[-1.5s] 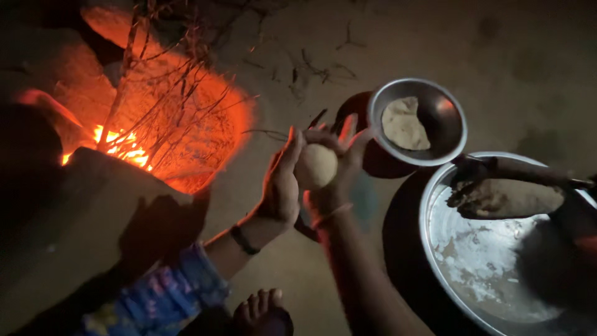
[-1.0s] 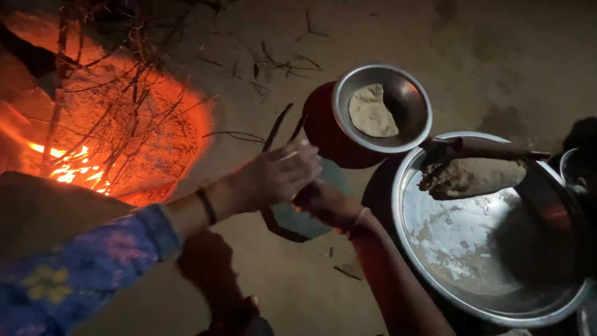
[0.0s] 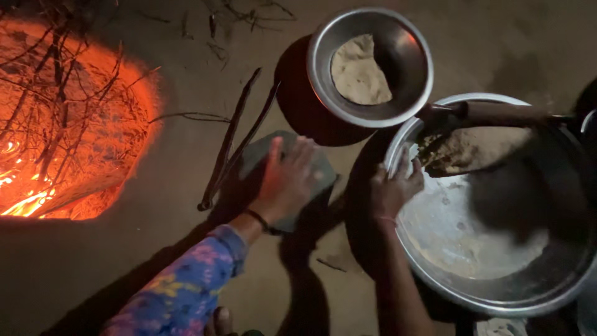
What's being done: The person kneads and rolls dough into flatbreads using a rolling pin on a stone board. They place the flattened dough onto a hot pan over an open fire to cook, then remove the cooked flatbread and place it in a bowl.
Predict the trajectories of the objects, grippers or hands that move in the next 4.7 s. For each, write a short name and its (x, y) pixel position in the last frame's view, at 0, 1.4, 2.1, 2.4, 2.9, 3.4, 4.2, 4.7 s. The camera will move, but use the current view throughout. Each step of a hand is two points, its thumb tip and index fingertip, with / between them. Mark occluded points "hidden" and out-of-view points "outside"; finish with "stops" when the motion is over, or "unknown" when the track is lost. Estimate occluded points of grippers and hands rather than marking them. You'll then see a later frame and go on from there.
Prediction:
puffed round flatbread: hidden hidden (140, 137) (170, 165) (169, 148) (102, 147) hidden hidden
long metal tongs: (238, 140) (238, 140) (238, 140) (238, 140) (238, 140) (238, 140) (218, 130) (212, 154)
left hand: (310, 175)/(309, 149) (26, 283)/outside (6, 203)/outside (36, 187)/(10, 150) (38, 188)/(21, 162) (16, 190)/(9, 171) (30, 186)/(29, 172) (39, 181)/(37, 168)
right hand: (380, 168)/(408, 147) (168, 199)/(166, 186) (200, 120)/(190, 119) (221, 144)/(215, 146) (237, 114)/(216, 119) (126, 133)/(123, 122) (244, 159)/(258, 145) (231, 168)/(238, 171)

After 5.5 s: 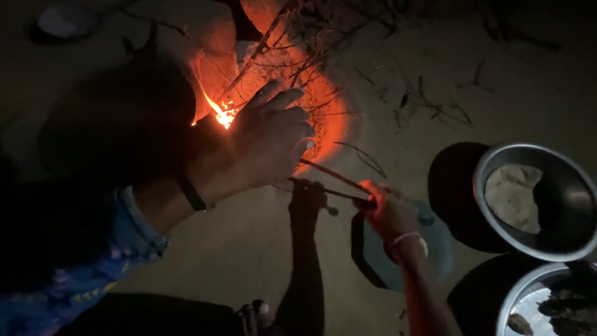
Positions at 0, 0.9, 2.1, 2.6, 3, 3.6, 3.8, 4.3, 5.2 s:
puffed round flatbread: hidden hidden (301, 162) (306, 162) (304, 164) (293, 161) (296, 168) (294, 168) (357, 156)
long metal tongs: (350, 189) (330, 168) (353, 143) (350, 157) (369, 156) (343, 156) (375, 160) (344, 141) (381, 220)
left hand: (308, 145)/(307, 134) (306, 147)/(307, 140) (305, 151)/(305, 147) (305, 154)/(304, 145) (301, 154)/(302, 143) (299, 152)/(300, 144) (292, 153)/(294, 146) (301, 156)/(301, 145) (338, 109)/(340, 96)
right hand: (366, 199)/(367, 185) (332, 177)/(335, 164) (364, 155)/(362, 150) (367, 162)/(362, 147) (397, 155)/(393, 144) (358, 164)/(354, 151) (390, 165)/(387, 148) (362, 144)/(357, 133) (409, 260)/(398, 259)

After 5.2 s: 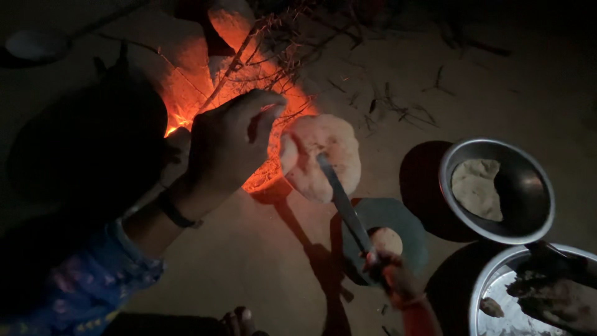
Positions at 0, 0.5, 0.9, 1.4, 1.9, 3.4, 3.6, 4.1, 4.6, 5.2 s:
dough ball / dough round: (387, 244) (387, 244) (387, 244) (387, 244) (387, 244) (384, 246) (464, 285) outside outside outside
puffed round flatbread: (321, 158) (355, 136) (365, 153) (488, 199) stops
long metal tongs: (350, 217) (372, 204) (376, 221) (346, 228) (342, 221) (436, 215) stops
left hand: (279, 115)/(279, 103) (295, 118)/(280, 66) (418, 168)/(429, 89) (407, 198)/(424, 133) (379, 188)/(400, 163) (387, 253)/(390, 239) (459, 284)/(458, 270) (486, 327)/(483, 319) outside outside
right hand: (380, 252)/(370, 252) (388, 248)/(383, 255) (393, 252)/(387, 258) (343, 250)/(340, 256) (335, 218)/(335, 210) (430, 322)/(455, 304) (456, 293)/(479, 272) outside outside outside

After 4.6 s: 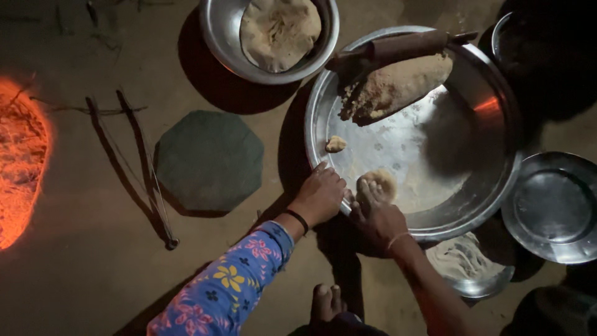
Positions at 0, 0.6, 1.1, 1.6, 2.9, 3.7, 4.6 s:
dough ball / dough round: (377, 186) (406, 186) (406, 178) (403, 179) (395, 183) (409, 178) (419, 161)
right hand: (364, 204)/(371, 183) (399, 188)/(407, 180) (377, 200)/(397, 169) (407, 183)/(428, 169) (377, 197)/(391, 166) (407, 193)/(411, 173) (408, 179)/(409, 167)

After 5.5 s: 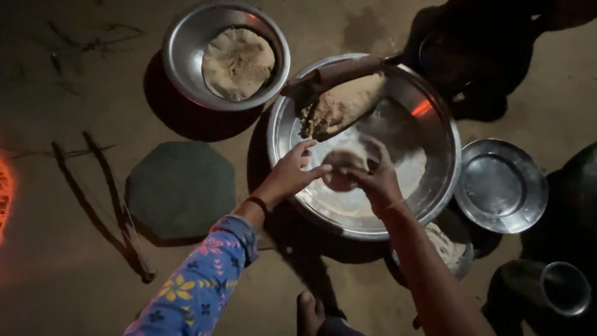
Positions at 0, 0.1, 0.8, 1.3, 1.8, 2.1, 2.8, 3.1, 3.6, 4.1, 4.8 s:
dough ball / dough round: (345, 161) (345, 158) (245, 164) (185, 196) (161, 204) (159, 207) (168, 203) stops
wooden rolling pin: (347, 70) (347, 70) (347, 70) (347, 70) (347, 70) (337, 80) (301, 91) (202, 140) (202, 206) (194, 182) (187, 194)
small dough scrap: (293, 161) (293, 161) (293, 161) (299, 164) (300, 151) (275, 170) stops
left hand: (323, 170)/(315, 151) (327, 168)/(320, 151) (241, 170)/(245, 160) (189, 210)/(193, 198) (192, 211)/(197, 199) (198, 217)/(202, 205) (105, 240)/(105, 235) (114, 188)/(109, 133) (138, 238)/(144, 202) (137, 221)/(139, 189) (145, 198)/(140, 177)
right hand: (345, 172)/(358, 145) (346, 166)/(358, 135) (315, 179)/(313, 168) (302, 167)/(308, 156) (300, 148)/(304, 136) (281, 98)/(289, 90) (307, 136)/(309, 138) (259, 139)/(263, 130) (258, 192)/(250, 179) (251, 188)/(240, 168) (232, 186)/(233, 178)

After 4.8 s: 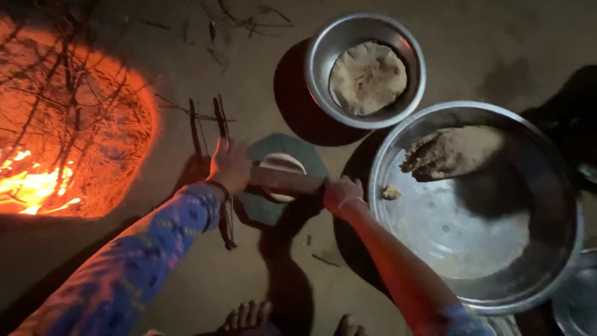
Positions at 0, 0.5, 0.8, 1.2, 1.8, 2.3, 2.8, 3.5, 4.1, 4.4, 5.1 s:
dough ball / dough round: (282, 177) (299, 178) (289, 184) (289, 184) (289, 184) (289, 184) (289, 184) (310, 177) (291, 180) stops
wooden rolling pin: (286, 182) (289, 220) (298, 180) (298, 167) (290, 186) (302, 161) (301, 185) (284, 232) (300, 166) (302, 164) (295, 209)
left hand: (248, 169)/(250, 148) (273, 185)/(289, 182) (241, 185)/(250, 170) (236, 191)/(249, 159) (229, 200)/(244, 168) (233, 180)/(244, 152) (236, 198)/(245, 172) (300, 169)/(302, 164) (240, 174)/(245, 160) (245, 181)/(253, 156) (238, 202)/(249, 174)
right hand: (328, 190)/(330, 182) (336, 213)/(335, 206) (344, 194)/(345, 178) (336, 197)/(344, 168) (332, 193)/(337, 170) (344, 184)/(349, 160) (339, 216)/(351, 194) (334, 239)/(334, 237) (347, 192)/(348, 168) (341, 184)/(348, 157) (335, 213)/(342, 190)

